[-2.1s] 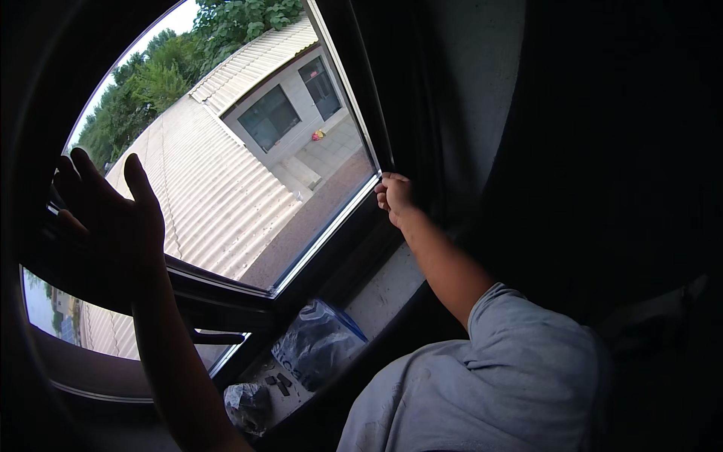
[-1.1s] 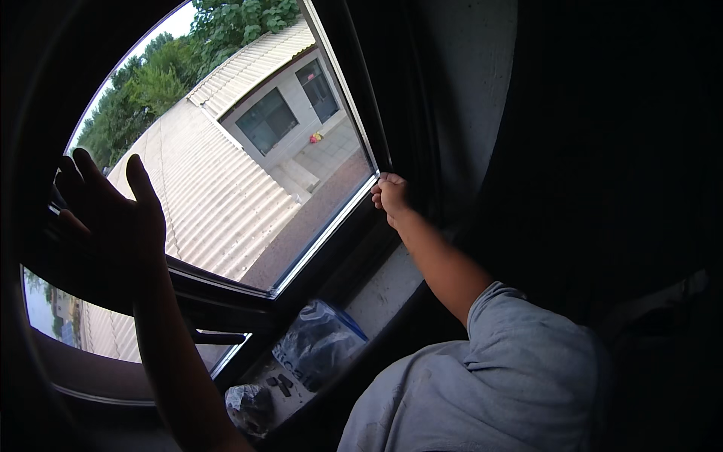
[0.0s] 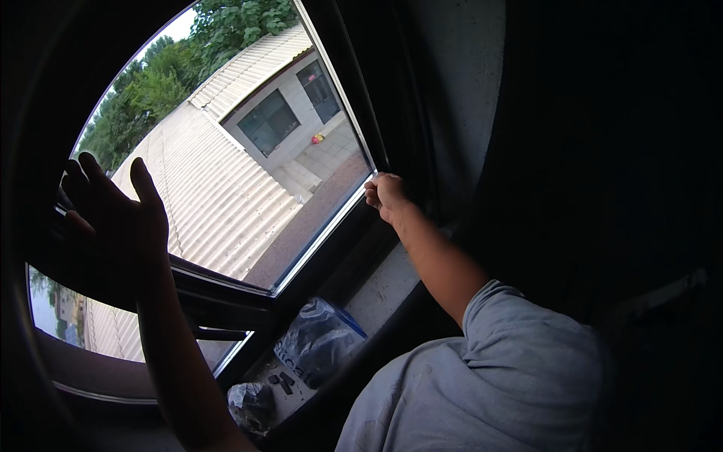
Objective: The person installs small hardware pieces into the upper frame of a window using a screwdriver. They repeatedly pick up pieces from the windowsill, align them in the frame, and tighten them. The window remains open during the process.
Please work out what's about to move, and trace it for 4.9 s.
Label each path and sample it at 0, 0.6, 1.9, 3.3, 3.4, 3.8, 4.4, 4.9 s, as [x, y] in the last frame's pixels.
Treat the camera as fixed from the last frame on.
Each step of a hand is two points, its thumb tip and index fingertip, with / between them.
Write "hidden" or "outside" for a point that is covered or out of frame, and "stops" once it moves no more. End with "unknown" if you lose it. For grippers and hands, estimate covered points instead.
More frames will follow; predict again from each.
small black plastic shim: [275, 380] [275, 380] hidden [111, 248] [97, 258] hidden hidden hidden
left hand: [137, 159]/[82, 148] [138, 158]/[82, 145] [142, 153]/[82, 146] [159, 226]/[141, 216] [141, 235]/[127, 231] [79, 199]/[64, 189] [69, 191]/[61, 183] [80, 196]/[77, 187]
right hand: [371, 179]/[367, 179] [361, 200]/[367, 204] [281, 381]/[280, 382] [149, 196]/[152, 198] [141, 195]/[142, 191] [157, 153]/[152, 153] [171, 160]/[166, 162] [172, 162]/[169, 166]

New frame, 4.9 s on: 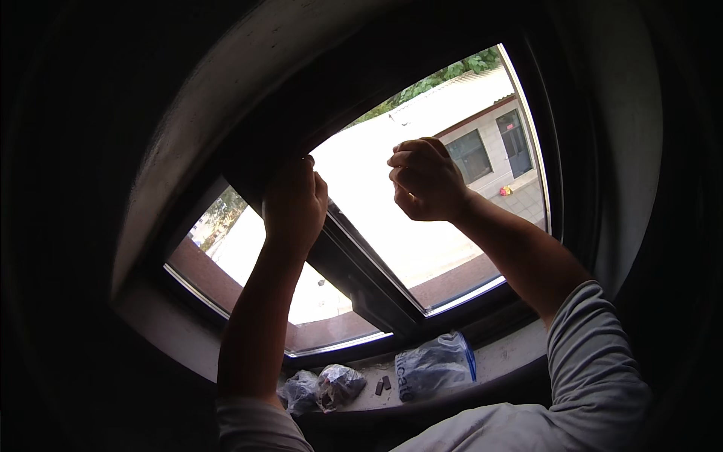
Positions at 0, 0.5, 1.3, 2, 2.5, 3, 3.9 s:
left hand: [311, 168]/[313, 161] [321, 167]/[323, 163] [311, 203]/[300, 191] [292, 182]/[292, 189] [291, 176]/[289, 182] [294, 183]/[287, 191] [349, 197]/[332, 156]
right hand: [403, 180]/[400, 181] [405, 180]/[409, 184] [392, 172]/[386, 145] [406, 157]/[397, 134] [402, 160]/[392, 137] [400, 161]/[392, 138] [472, 257]/[485, 224]

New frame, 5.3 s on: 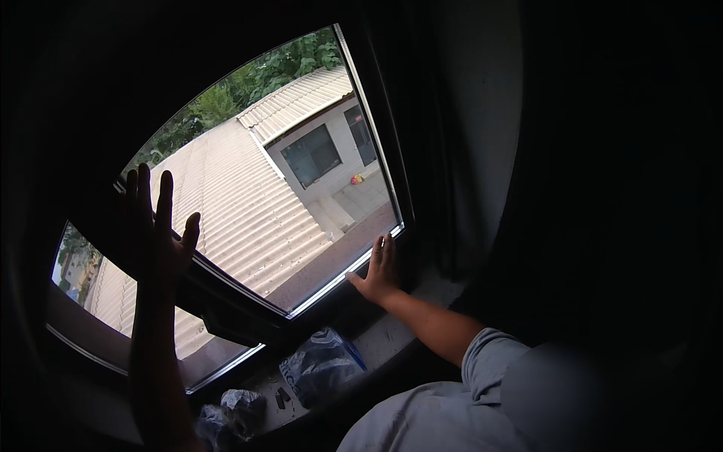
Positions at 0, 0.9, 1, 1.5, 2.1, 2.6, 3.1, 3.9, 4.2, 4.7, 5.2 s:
small black plastic shim: [284, 394] [284, 394] [284, 394] [282, 394] [280, 393] [237, 231] [143, 177] hidden hidden hidden hidden
left hand: [193, 210]/[167, 171] [191, 206]/[167, 167] [192, 204]/[169, 167] [194, 203]/[173, 169] [188, 207]/[171, 175] [193, 211]/[177, 185] [214, 224]/[191, 194] [269, 218]/[237, 212] [272, 221]/[239, 198] [271, 220]/[227, 190] [268, 218]/[221, 192]
right hand: [349, 274]/[382, 236] [342, 291]/[345, 278] [334, 305]/[336, 298] [293, 392]/[294, 391] [283, 394]/[287, 392] [254, 231]/[246, 231] [154, 179]/[156, 176] [150, 209]/[146, 205] [150, 201]/[150, 197] [146, 192]/[150, 189] [142, 194]/[147, 192]

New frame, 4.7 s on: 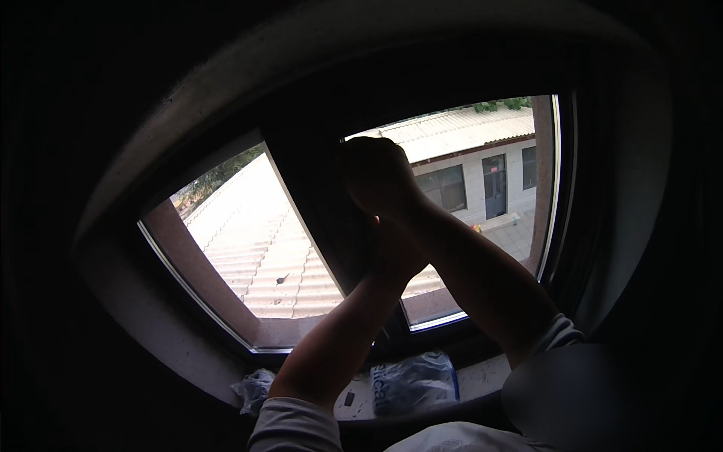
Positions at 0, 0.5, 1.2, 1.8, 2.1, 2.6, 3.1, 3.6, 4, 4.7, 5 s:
left hand: [432, 240]/[398, 199] [431, 237]/[399, 198] [427, 238]/[393, 200] [440, 233]/[408, 189] [423, 226]/[380, 181] [373, 194]/[365, 163] [379, 195]/[374, 162] [376, 198]/[375, 166] [379, 195]/[376, 164] [256, 305]/[244, 311] [231, 402]/[230, 402]
right hand: [331, 167]/[336, 167] [324, 167]/[331, 167] [322, 169]/[323, 163] [349, 163]/[351, 152] [452, 198]/[459, 172] [450, 242]/[467, 199] [463, 282]/[461, 253] [454, 368]/[451, 367] [430, 372]/[428, 366] [454, 199]/[450, 174] [440, 209]/[442, 175]

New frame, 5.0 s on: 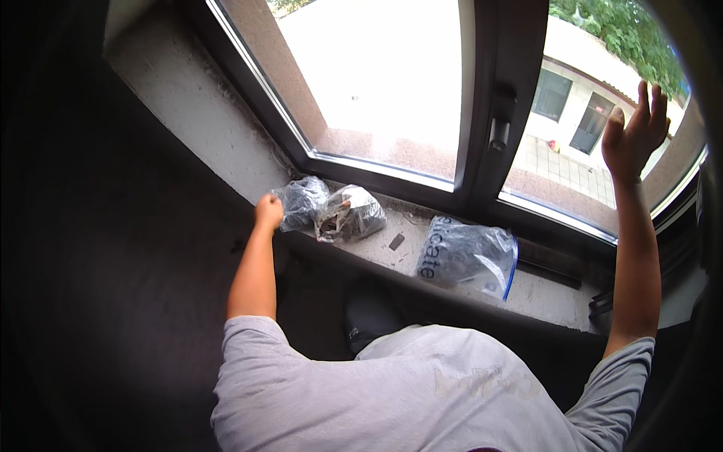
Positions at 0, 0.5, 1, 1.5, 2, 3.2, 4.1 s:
small black plastic shims: hidden hidden hidden hidden [264, 216] hidden [367, 187]
left hand: [274, 201]/[274, 200] [283, 217]/[283, 215] [295, 217]/[286, 217] [278, 209]/[277, 214] [257, 214]/[261, 212] [331, 226]/[324, 227] [376, 197]/[374, 176]

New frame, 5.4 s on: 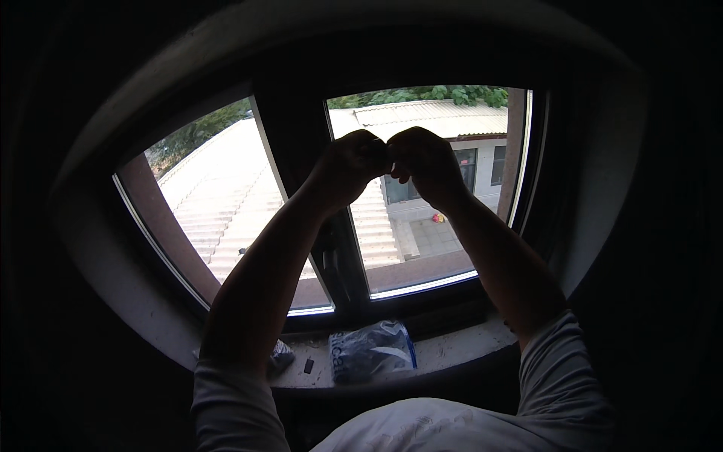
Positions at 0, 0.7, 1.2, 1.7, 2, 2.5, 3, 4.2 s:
small black plastic shims: [381, 156] [371, 131] [375, 129] [378, 127] [381, 126] [357, 132] [331, 138] [395, 137]
left hand: [393, 159]/[383, 156] [365, 130]/[353, 135] [362, 126]/[354, 133] [364, 127]/[351, 136] [366, 127]/[361, 126] [338, 120]/[336, 104] [326, 110]/[326, 103] [350, 117]/[349, 118]
right hand: [391, 160]/[387, 148] [373, 90]/[371, 79] [384, 87]/[376, 80] [383, 90]/[371, 78] [393, 118]/[390, 115] [324, 154]/[322, 136] [331, 151]/[334, 142] [395, 139]/[399, 133]

